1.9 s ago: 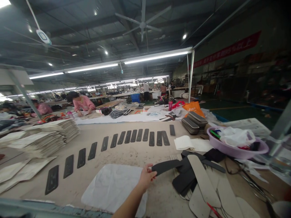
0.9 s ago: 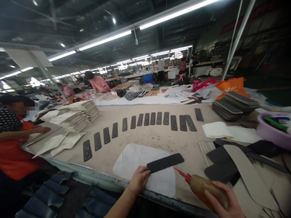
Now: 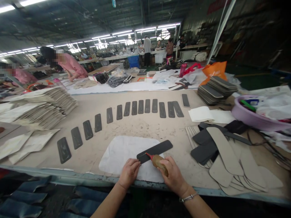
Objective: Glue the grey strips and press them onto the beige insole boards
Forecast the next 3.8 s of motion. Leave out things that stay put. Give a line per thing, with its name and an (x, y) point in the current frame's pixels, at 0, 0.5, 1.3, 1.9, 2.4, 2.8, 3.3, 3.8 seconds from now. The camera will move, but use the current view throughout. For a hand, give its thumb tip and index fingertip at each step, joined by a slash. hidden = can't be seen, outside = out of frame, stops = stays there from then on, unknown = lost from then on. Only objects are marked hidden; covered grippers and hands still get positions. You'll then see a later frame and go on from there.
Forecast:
glue bottle with red nozzle: (159, 163) (179, 154) (163, 162) (155, 166) (162, 167) (178, 158) (168, 164) (162, 163)
right hand: (162, 168)/(159, 163) (180, 158)/(179, 153) (165, 166)/(164, 160) (157, 172)/(156, 166) (165, 173)/(164, 168) (180, 164)/(180, 159) (174, 174)/(167, 167) (168, 172)/(162, 166)

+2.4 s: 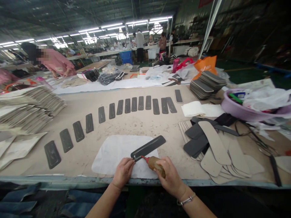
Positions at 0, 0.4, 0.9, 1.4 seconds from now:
glue bottle with red nozzle: (155, 164) (171, 154) (161, 160) (156, 160)
right hand: (159, 170)/(157, 165) (173, 160)/(173, 155) (168, 169)/(160, 163) (161, 168)/(155, 163)

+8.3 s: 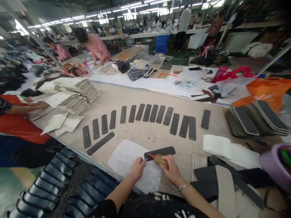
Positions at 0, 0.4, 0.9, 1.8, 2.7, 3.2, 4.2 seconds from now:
glue bottle with red nozzle: (161, 161) (154, 159) (166, 159) (174, 160) (155, 165) (176, 164) (181, 162)
left hand: (143, 166)/(147, 160) (143, 164)/(147, 159) (142, 164)/(147, 160) (143, 164)/(147, 161) (143, 161)/(145, 163) (144, 161)/(145, 164) (144, 163)/(145, 165)
right hand: (163, 164)/(163, 160) (157, 164)/(154, 161) (170, 165)/(165, 161) (176, 165)/(175, 159) (159, 170)/(154, 167) (182, 171)/(177, 165) (185, 167)/(181, 161)

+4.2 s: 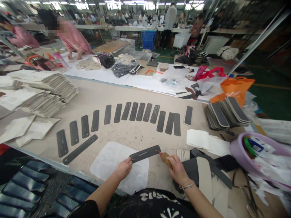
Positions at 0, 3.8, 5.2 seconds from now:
glue bottle with red nozzle: (166, 159) (214, 197) (184, 177)
dark grey rounded strip: (145, 154) (87, 153) (87, 153)
dark grey rounded strip: hidden (204, 170) (152, 161)
left hand: (131, 165)/(132, 167) (149, 160)/(148, 159) (130, 160)/(130, 158)
right hand: (170, 164)/(166, 159) (224, 203)/(226, 198) (186, 180)/(189, 173)

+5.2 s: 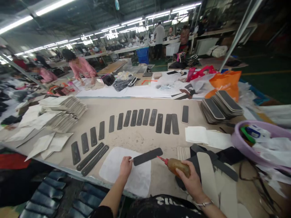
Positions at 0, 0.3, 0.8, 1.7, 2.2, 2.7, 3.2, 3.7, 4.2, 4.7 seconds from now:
glue bottle with red nozzle: (177, 167) (150, 160) (139, 162) (165, 157) (143, 162) (141, 167) (160, 162) (148, 161) (165, 157) (152, 162)
dark grey rounded strip: (148, 156) (144, 154) stops
left hand: (132, 161)/(132, 159) (132, 168)/(136, 165) (133, 166)/(136, 166) (132, 168)/(136, 165) (133, 168)/(137, 167) stops
right hand: (179, 170)/(182, 163) (152, 164)/(151, 159) (143, 166)/(138, 163) (169, 161)/(164, 157) (148, 166)/(144, 163) (145, 171)/(140, 169) (165, 167)/(160, 162) (153, 168)/(148, 164) (169, 162)/(165, 157) (158, 168)/(151, 166)

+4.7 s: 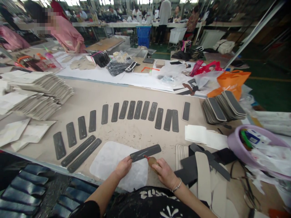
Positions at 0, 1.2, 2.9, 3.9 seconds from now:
glue bottle with red nozzle: (153, 163) (159, 161) (166, 160) outside
dark grey rounded strip: (145, 153) (145, 152) (108, 125) (122, 132)
left hand: (131, 163)/(133, 164) (131, 163)/(133, 164) (96, 133)/(99, 133) (186, 164)/(183, 164)
right hand: (159, 170)/(152, 167) (164, 167)/(159, 162) (166, 164)/(170, 159) outside

